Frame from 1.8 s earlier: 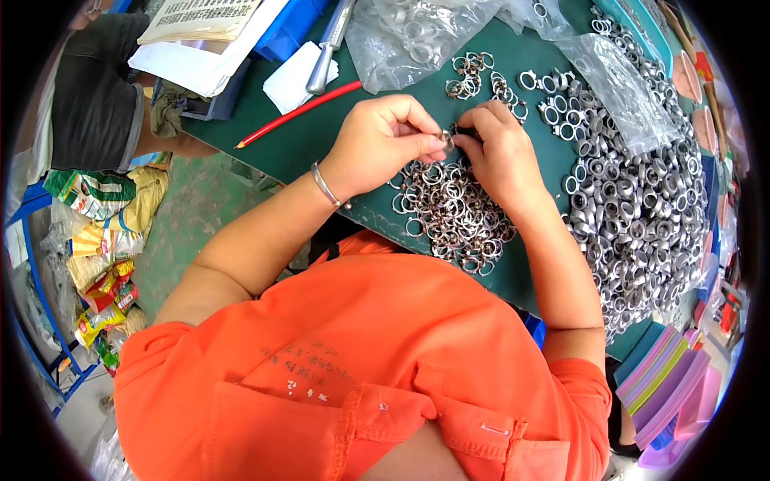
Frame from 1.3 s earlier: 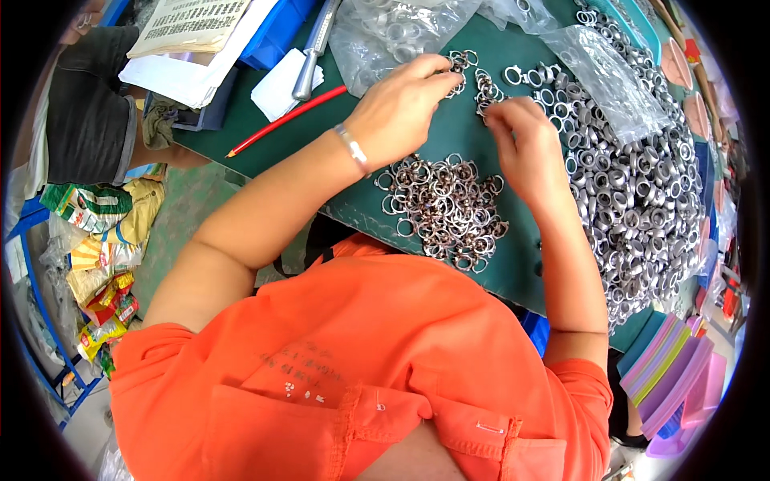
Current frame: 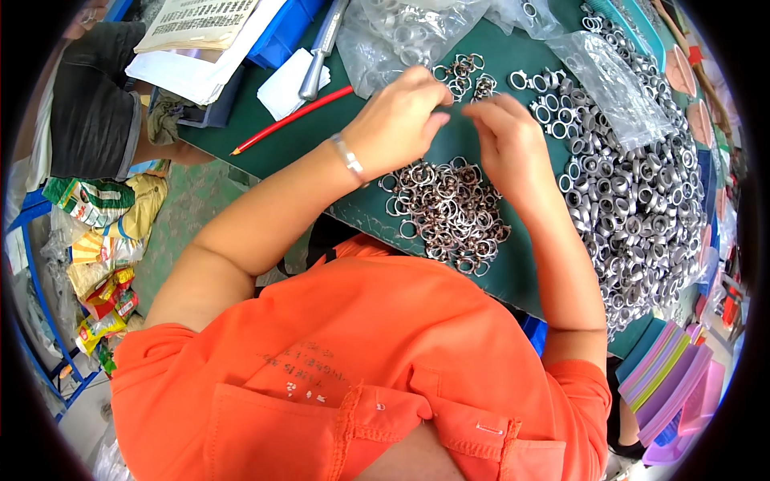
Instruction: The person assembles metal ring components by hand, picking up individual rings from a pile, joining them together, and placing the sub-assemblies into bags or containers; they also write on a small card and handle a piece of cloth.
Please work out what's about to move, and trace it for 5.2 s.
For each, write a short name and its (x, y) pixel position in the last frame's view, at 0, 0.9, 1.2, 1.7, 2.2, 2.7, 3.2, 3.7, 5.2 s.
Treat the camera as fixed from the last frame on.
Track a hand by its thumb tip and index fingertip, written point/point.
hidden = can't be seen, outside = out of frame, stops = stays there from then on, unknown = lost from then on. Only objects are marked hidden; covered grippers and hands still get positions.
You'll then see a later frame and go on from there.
small metal ring: hidden (428, 110) (442, 125) hidden hidden hidden hidden hidden hidden
small metal ring: hidden (465, 111) (471, 142) (469, 145) hidden hidden hidden hidden hidden
small metal ring: hidden hidden hidden hidden hidden (450, 95) (444, 152) (442, 148) (449, 145)
small metal ring: hidden hidden hidden hidden hidden (462, 95) (464, 153) (477, 144) hidden
left hand: (443, 124)/(443, 110) (426, 115)/(423, 98) (442, 133)/(448, 109) (453, 146)/(462, 102) (440, 93)/(455, 82) (444, 102)/(451, 70) (433, 147)/(439, 139) (433, 148)/(438, 142) (438, 149)/(440, 134)
right hand: (478, 123)/(468, 113) (468, 109)/(481, 94) (467, 135)/(473, 124) (467, 142)/(470, 129) (464, 101)/(472, 93) (463, 100)/(470, 91) (465, 146)/(459, 140) (469, 146)/(466, 134) (457, 152)/(454, 143)

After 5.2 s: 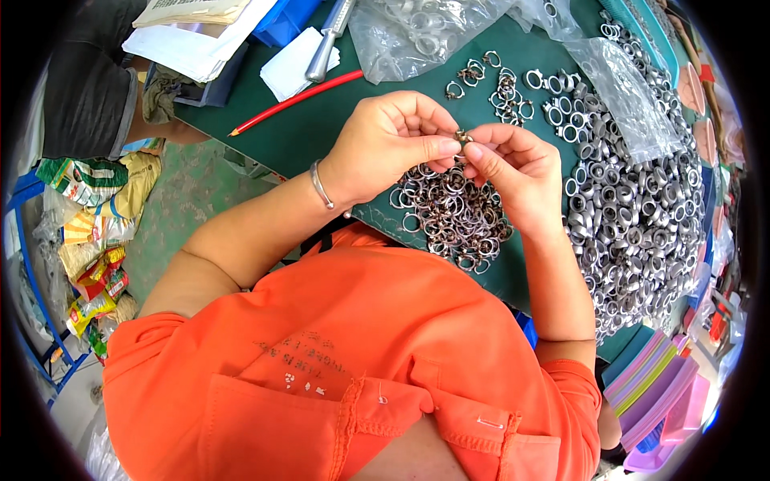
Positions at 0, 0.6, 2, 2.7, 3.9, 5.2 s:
small metal ring: (462, 139) (463, 146) (432, 121) (431, 115) (457, 132) (429, 118)
small metal ring: hidden hidden hidden (476, 85) (474, 136) hidden
left hand: (451, 143)/(453, 127) (453, 145)/(456, 132) (428, 120)/(431, 108) (432, 115)/(432, 104) (453, 135)/(461, 127) (431, 120)/(430, 107)
right hand: (469, 148)/(466, 138) (471, 150)/(470, 142) (487, 89)/(486, 81) (482, 94)/(490, 93) (484, 138)/(465, 131) (467, 101)/(464, 92)

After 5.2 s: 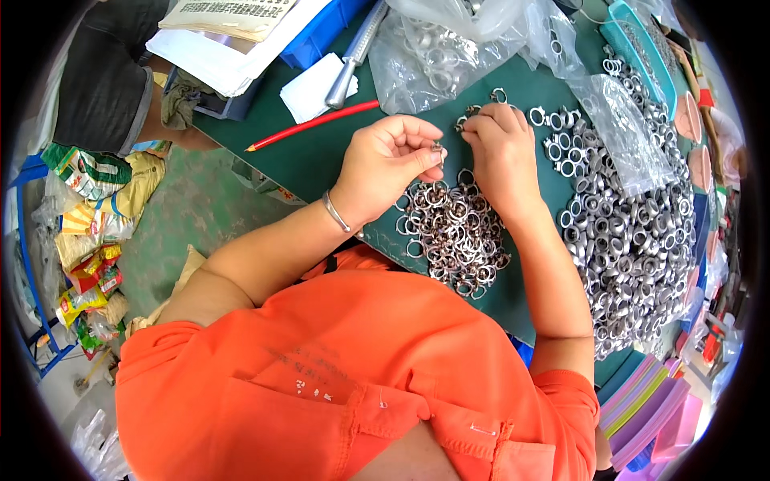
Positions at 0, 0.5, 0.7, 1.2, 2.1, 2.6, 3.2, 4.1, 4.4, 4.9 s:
small metal ring: (438, 152) (459, 178) (454, 171) (433, 160) (452, 160) (449, 161) (452, 218) hidden hidden hidden
small metal ring: (462, 124) (471, 174) (490, 184) hidden hidden hidden hidden hidden hidden hidden
small metal ring: hidden hidden hidden hidden (473, 113) (504, 185) (501, 205) hidden hidden hidden
small metal ring: hidden hidden hidden hidden hidden hidden hidden (464, 152) (465, 182) (444, 161)
left hand: (439, 154)/(439, 141) (454, 179)/(459, 174) (452, 174)/(456, 170) (432, 161)/(433, 151) (437, 160)/(446, 152) (442, 161)/(458, 157) (442, 209)/(455, 206) (449, 155)/(450, 148) (453, 177)/(456, 171) (440, 157)/(436, 153)
right hand: (473, 136)/(470, 127) (472, 171)/(462, 166) (485, 178)/(475, 173) (492, 154)/(483, 143) (480, 118)/(478, 104) (492, 178)/(492, 163) (493, 199)/(491, 192) (513, 148)/(510, 127) (475, 172)/(473, 163) (472, 210)/(469, 207)

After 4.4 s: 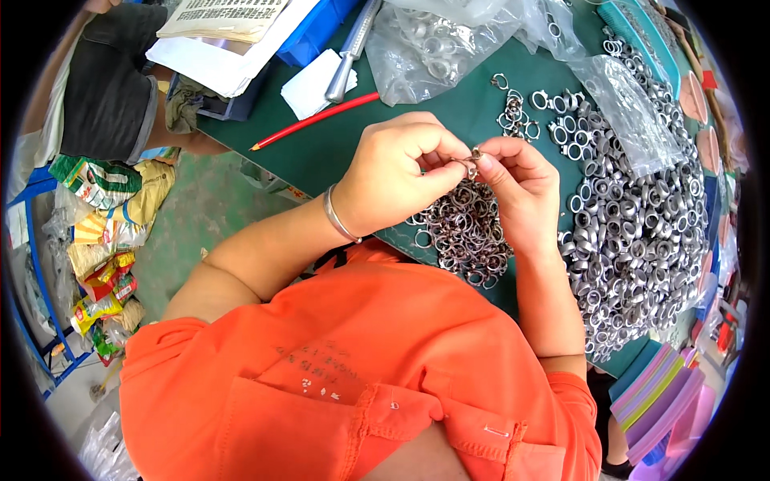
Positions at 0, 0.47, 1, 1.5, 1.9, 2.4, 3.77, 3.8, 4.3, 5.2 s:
small metal ring: (470, 168) (448, 147) (481, 136) (482, 139) (482, 140) (490, 154) (451, 133) (451, 133) (449, 136) outside
left hand: (458, 164)/(461, 157) (443, 144)/(439, 140) (474, 138)/(467, 142) (473, 140)/(465, 145) (472, 140)/(468, 146) (471, 156)/(478, 148) (439, 119)/(448, 116) (438, 119)/(448, 116) (439, 126)/(449, 120) outside
right hand: (480, 158)/(478, 149) (480, 198)/(476, 194) (493, 150)/(499, 148) (499, 144)/(496, 142) (496, 147)/(498, 144) (490, 162)/(495, 159) (468, 138)/(460, 131) (468, 138)/(460, 131) (465, 143)/(460, 137) (516, 131)/(520, 118)

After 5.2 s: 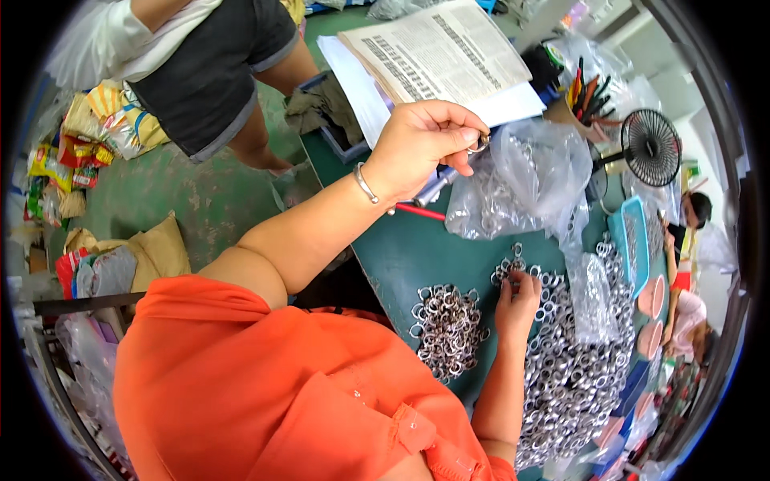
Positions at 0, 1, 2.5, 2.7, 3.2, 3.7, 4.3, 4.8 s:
small metal ring: hidden hidden (521, 289) (521, 289) (521, 289) (516, 288) (518, 304) (516, 316)
left hand: (472, 132)/(482, 127) (290, 5)/(284, 14) (485, 301)/(483, 303) (484, 299)/(482, 304) (484, 312)/(481, 313) (474, 316)/(472, 306) (492, 283)/(487, 276) (471, 271)/(476, 266)
right hand: (506, 282)/(513, 274) (525, 272)/(522, 269) (496, 310)/(491, 306) (495, 311)/(490, 308) (488, 311)/(484, 306) (518, 292)/(523, 283) (513, 304)/(504, 305) (515, 313)/(502, 319)

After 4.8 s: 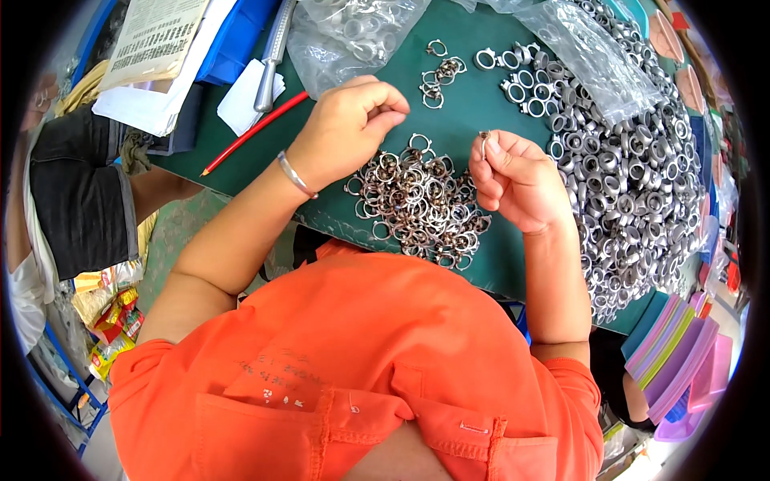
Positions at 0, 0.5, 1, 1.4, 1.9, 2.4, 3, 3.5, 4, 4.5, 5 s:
small metal ring: (484, 143) (545, 163) hidden hidden hidden hidden hidden hidden hidden hidden hidden
small metal ring: hidden (373, 135) (391, 135) (449, 145) (486, 143) (472, 139) (447, 168) hidden hidden hidden hidden
small metal ring: hidden hidden hidden hidden hidden (416, 84) (413, 84) (431, 97) (447, 121) (466, 125) hidden
small metal ring: hidden hidden hidden hidden hidden hidden hidden (398, 106) (437, 118) (407, 106) (408, 113)
left hand: (398, 119)/(401, 108) (376, 143)/(379, 126) (390, 127)/(391, 122) (431, 135)/(437, 132) (427, 112)/(426, 97) (411, 102)/(409, 91) (394, 96)/(396, 87) (407, 116)/(397, 99) (431, 122)/(425, 86) (413, 114)/(415, 94) (397, 95)/(399, 84)
right hand: (491, 133)/(479, 153) (547, 171)/(547, 184) (456, 193)/(461, 200) (443, 145)/(443, 132) (479, 139)/(464, 136) (471, 145)/(474, 139) (460, 167)/(461, 157) (438, 97)/(441, 90) (449, 130)/(464, 105) (466, 124)/(460, 115) (459, 140)/(453, 133)

